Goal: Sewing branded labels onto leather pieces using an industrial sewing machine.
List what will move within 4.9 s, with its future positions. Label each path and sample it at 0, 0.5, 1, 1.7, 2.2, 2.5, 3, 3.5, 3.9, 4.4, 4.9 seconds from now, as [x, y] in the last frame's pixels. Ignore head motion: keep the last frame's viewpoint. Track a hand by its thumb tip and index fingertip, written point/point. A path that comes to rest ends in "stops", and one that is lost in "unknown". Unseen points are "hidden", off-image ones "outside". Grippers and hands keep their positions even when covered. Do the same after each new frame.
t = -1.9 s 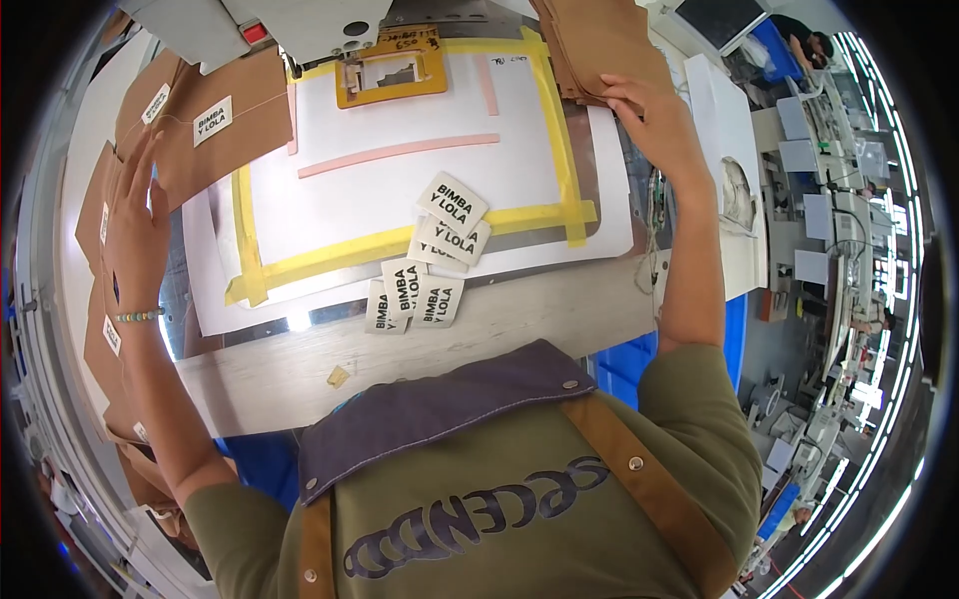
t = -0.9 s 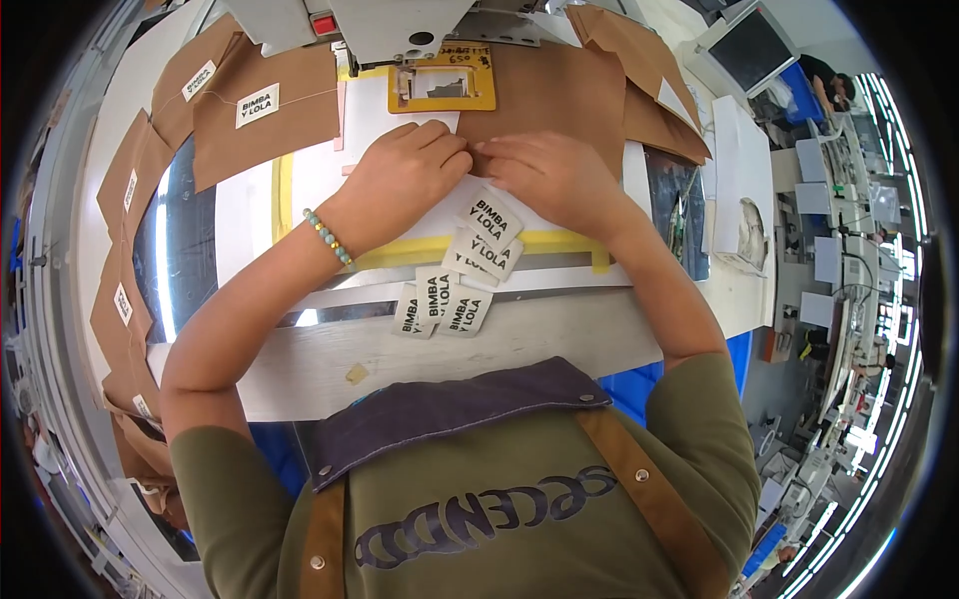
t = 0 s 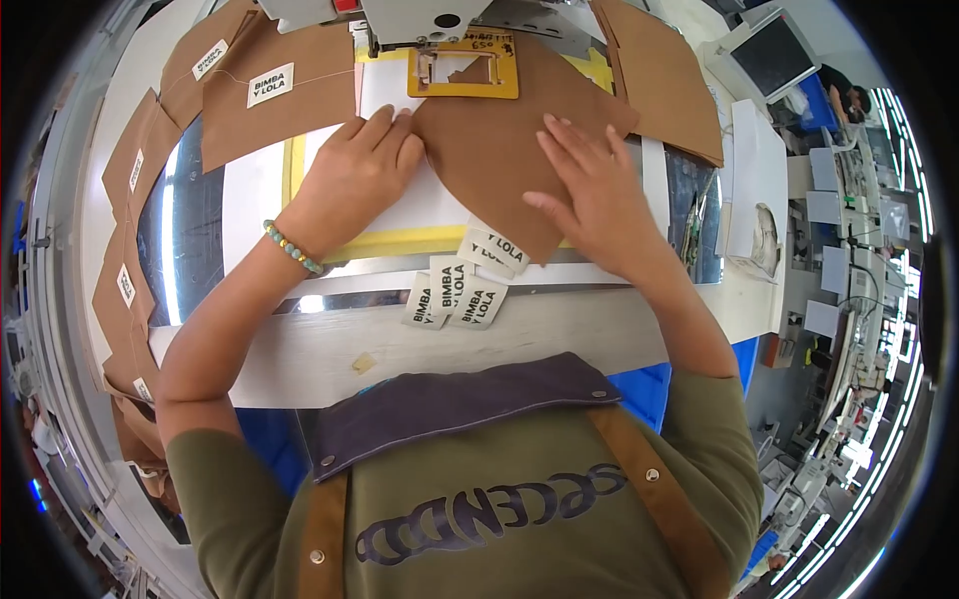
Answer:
brown leather piece: [517, 147] [515, 107] [502, 101] [444, 94] [453, 99] [467, 104] [454, 102] [449, 110] [453, 90] stops
white BIMBA Y LOLA label: [426, 301] [426, 301] [426, 301] [426, 301] [426, 301] [426, 301] [426, 301] [426, 301] [426, 301] [416, 279] [422, 238]
left hand: [389, 158]/[396, 146] [435, 190]/[437, 176] [414, 163]/[420, 153] [382, 184]/[388, 126] [367, 180]/[375, 125] [363, 179]/[378, 119] [370, 185]/[381, 132] [367, 182]/[378, 138] [388, 219]/[388, 178] [428, 305]/[413, 266] [418, 244]/[401, 233]
right hand: [532, 190]/[550, 131] [518, 151]/[540, 91] [518, 117]/[532, 65] [523, 176]/[532, 114] [545, 188]/[551, 125] [549, 183]/[554, 118] [539, 190]/[533, 138] [542, 191]/[533, 140] [522, 263]/[496, 202] [462, 306]/[431, 248] [505, 200]/[491, 139]

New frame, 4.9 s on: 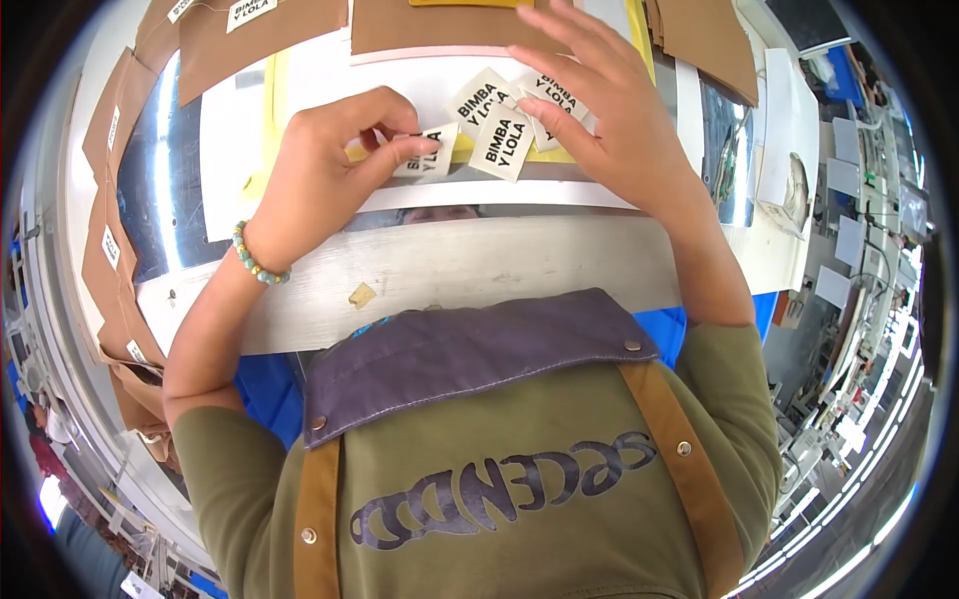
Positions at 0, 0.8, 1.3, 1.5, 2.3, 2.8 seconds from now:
white BIMBA Y LOLA label: [427, 150] [438, 55] outside stops
left hand: [422, 157]/[403, 144] [423, 44]/[434, 44] [403, 15]/outside [438, 48]/outside [434, 40]/outside [426, 35]/outside
right hand: [526, 105]/[509, 37] [504, 54]/[482, 20] [508, 4]/outside [501, 4]/outside [509, 24]/outside [484, 22]/outside

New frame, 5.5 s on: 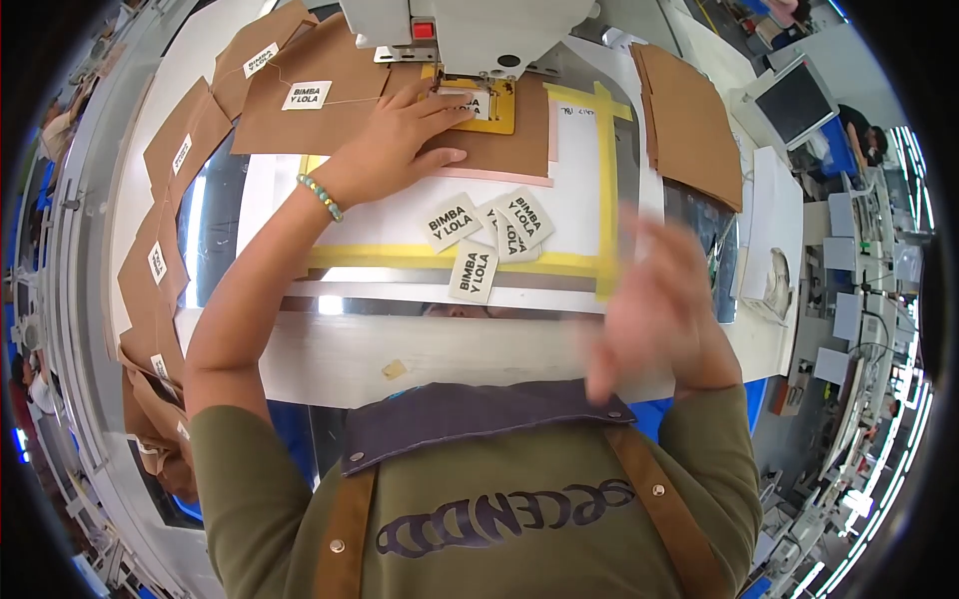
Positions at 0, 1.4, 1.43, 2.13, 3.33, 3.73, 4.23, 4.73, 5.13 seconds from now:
brown leather piece: [462, 126] [462, 126] [462, 126] [500, 129] [337, 93] stops
white BIMBA Y LOLA label: [466, 105] [466, 105] [466, 105] [504, 114] [333, 90] stops
brown leather piece: [694, 124] [694, 124] [694, 124] [694, 124] [694, 124] [694, 124] [694, 124] [686, 120] [664, 122]
left hand: [450, 154]/[465, 113] [409, 124]/[421, 75] [398, 128]/[412, 76] [428, 133]/[445, 109] [315, 131]/[339, 91] [230, 107]/[260, 67] [220, 177]/[235, 150] [284, 185]/[301, 157] [437, 158]/[455, 128]
right hand: [583, 367]/[561, 307] [569, 138]/[555, 118] [563, 143]/[546, 123] [556, 182]/[566, 152] [683, 179]/[678, 159] [683, 179]/[683, 171] [680, 172]/[682, 162] [687, 163]/[684, 158] [624, 154]/[618, 141]

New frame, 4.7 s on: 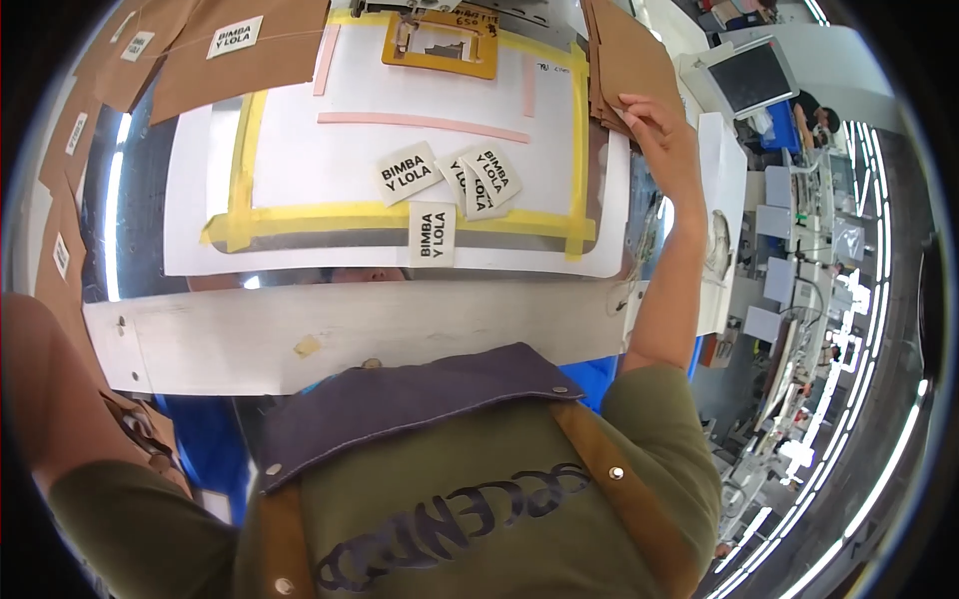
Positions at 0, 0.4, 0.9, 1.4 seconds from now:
brown leather piece: [637, 72] [613, 71] [503, 74] [435, 65]
left hand: [174, 144]/[194, 109] [345, 84]/[372, 50] [414, 122]/[427, 109] [315, 105]/[337, 78]
right hand: [630, 115]/[628, 110] [564, 100]/[557, 87] [507, 149]/[498, 132] [499, 131]/[506, 78]

